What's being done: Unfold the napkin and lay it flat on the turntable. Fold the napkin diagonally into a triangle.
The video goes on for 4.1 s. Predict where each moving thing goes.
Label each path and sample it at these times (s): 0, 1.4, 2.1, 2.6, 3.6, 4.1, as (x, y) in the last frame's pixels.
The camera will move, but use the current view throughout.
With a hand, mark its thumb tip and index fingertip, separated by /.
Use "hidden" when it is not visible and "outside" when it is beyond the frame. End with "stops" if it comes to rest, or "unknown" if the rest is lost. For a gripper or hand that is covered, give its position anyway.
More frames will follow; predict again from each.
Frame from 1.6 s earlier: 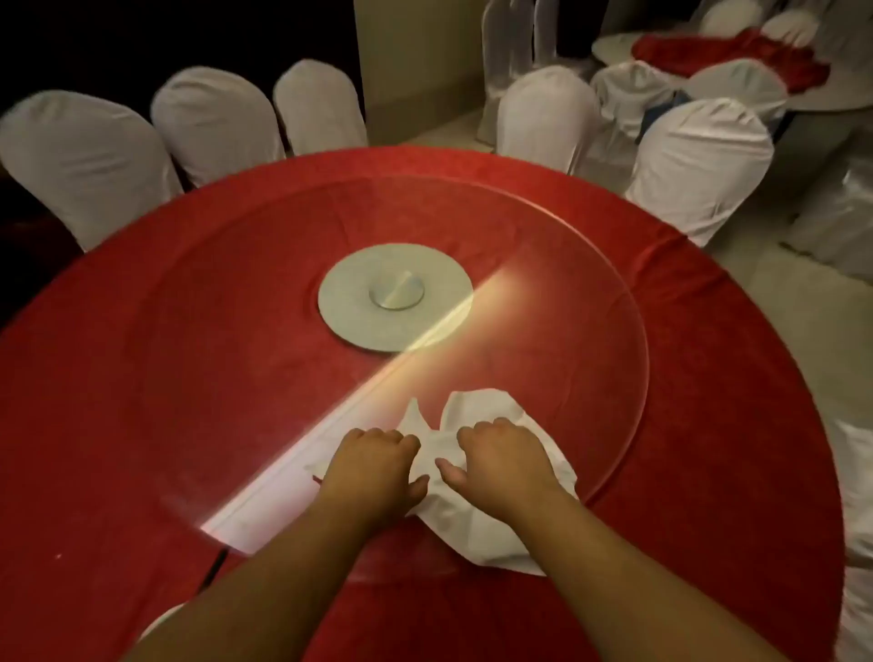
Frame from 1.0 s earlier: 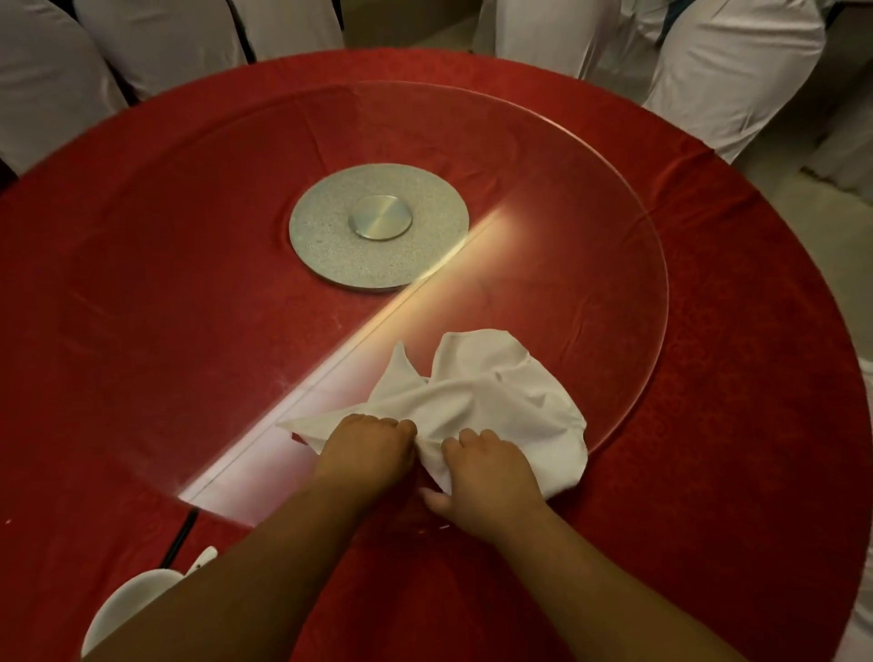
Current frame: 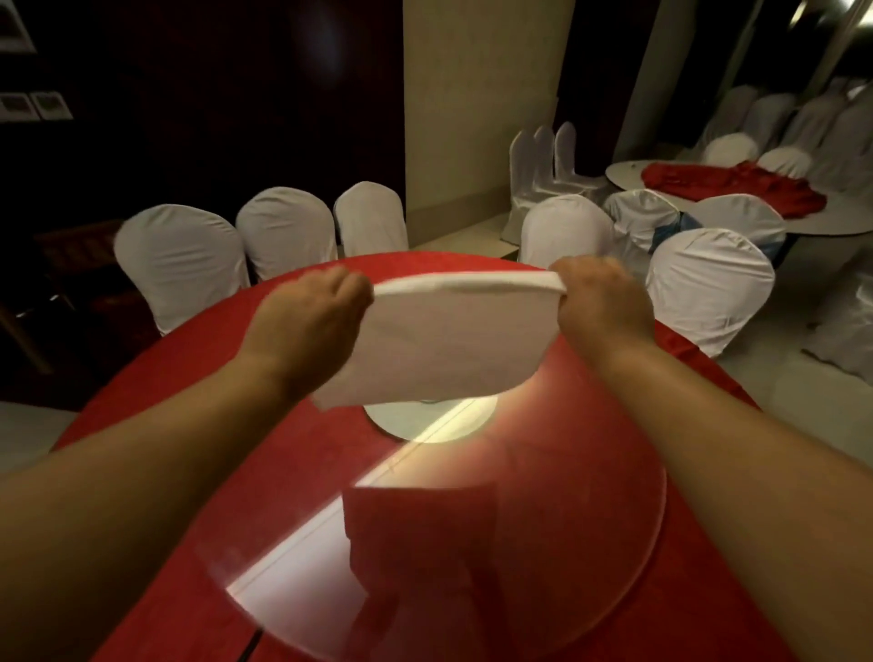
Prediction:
white cloth napkin: (447, 338) (441, 518) (438, 514) (432, 512) (426, 488) (478, 482)
left hand: (359, 297)/(354, 297) (341, 647)/(349, 635) (349, 639)/(344, 638) (331, 618)/(345, 595) (376, 516)/(369, 503) (440, 499)/(433, 469)
right hand: (577, 283)/(560, 276) (549, 605)/(535, 568) (368, 661)/(370, 653) (351, 658)/(350, 655) (432, 476)/(437, 486) (505, 412)/(510, 416)

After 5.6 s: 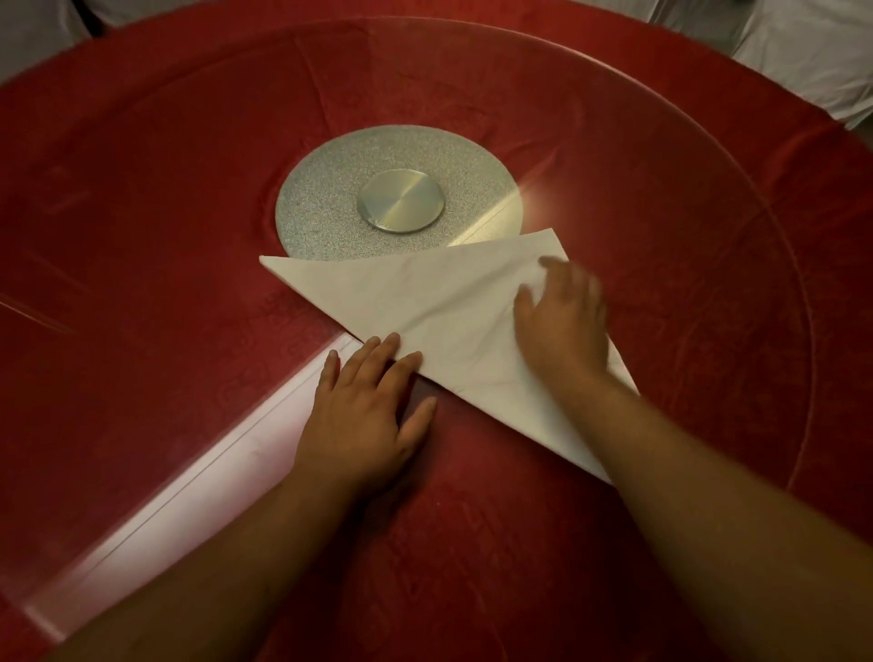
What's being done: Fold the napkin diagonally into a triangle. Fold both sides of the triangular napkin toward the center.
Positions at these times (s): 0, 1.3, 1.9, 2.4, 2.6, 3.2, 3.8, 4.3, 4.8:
white cloth napkin: (471, 328) (439, 371) (406, 428) (340, 445) (334, 459) (373, 465) (425, 464) (440, 478) (447, 424)
left hand: (430, 399)/(416, 353) (190, 372)/(170, 376) (120, 508)/(106, 519) (140, 539)/(141, 540) (139, 546)/(144, 549) (201, 592)/(212, 602) (257, 548)/(243, 576) (359, 495)/(382, 453) (359, 452)/(391, 439)
right hand: (524, 291)/(547, 265) (624, 431)/(670, 427) (646, 465)/(681, 501) (190, 528)/(193, 516) (147, 554)/(164, 545) (238, 611)/(246, 565) (325, 632)/(331, 626) outside/(373, 658) (442, 322)/(444, 326)

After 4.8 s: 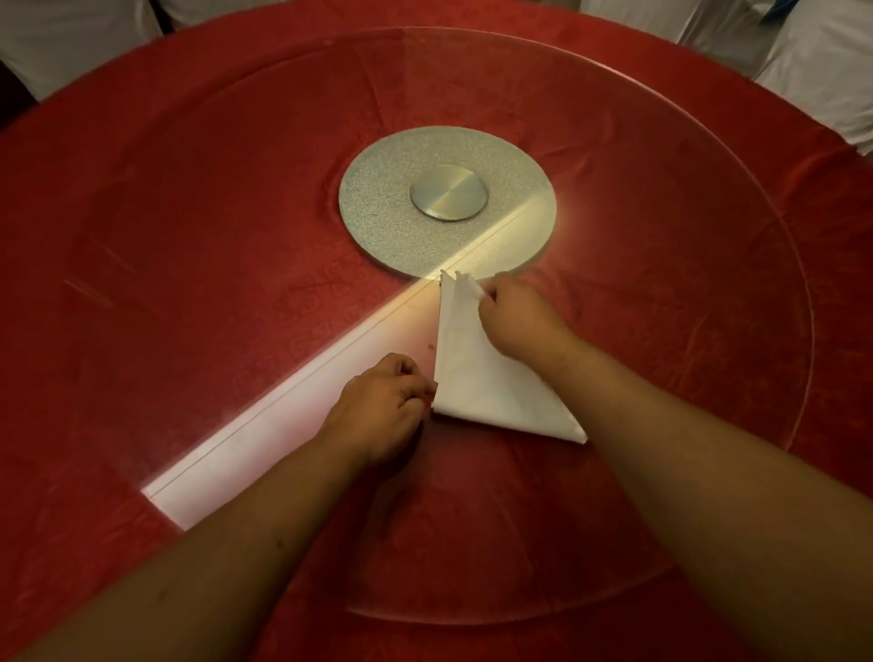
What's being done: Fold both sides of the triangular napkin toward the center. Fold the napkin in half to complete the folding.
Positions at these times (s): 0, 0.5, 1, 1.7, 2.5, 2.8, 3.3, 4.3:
white cloth napkin: (488, 379) (464, 364) (481, 378) (419, 407) (441, 429) (436, 453) (415, 414) (416, 444)
left hand: (415, 396)/(440, 390) (416, 392)/(435, 397) (389, 355)/(364, 340) (344, 393)/(320, 403) (369, 489)/(365, 514) (377, 466)/(405, 430) (398, 426)/(387, 445) (364, 421)/(336, 430)
right hand: (489, 294)/(488, 299) (455, 285)/(458, 285) (393, 316)/(412, 311) (448, 377)/(480, 333) (397, 527)/(383, 485) (433, 559)/(406, 529) (407, 356)/(427, 359) (421, 405)/(471, 399)

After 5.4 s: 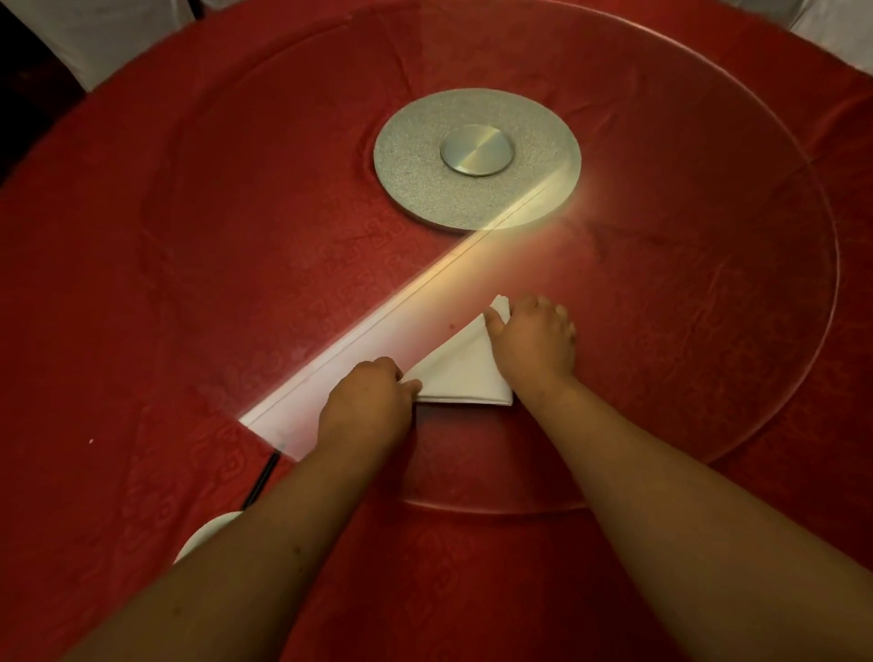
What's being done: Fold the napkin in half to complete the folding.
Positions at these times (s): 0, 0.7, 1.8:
white cloth napkin: (471, 369) (383, 586) (292, 660)
left hand: (415, 376)/(396, 385) (335, 637)/outside outside
right hand: (491, 309)/(521, 315) (379, 497)/(411, 495) (300, 555)/(322, 551)

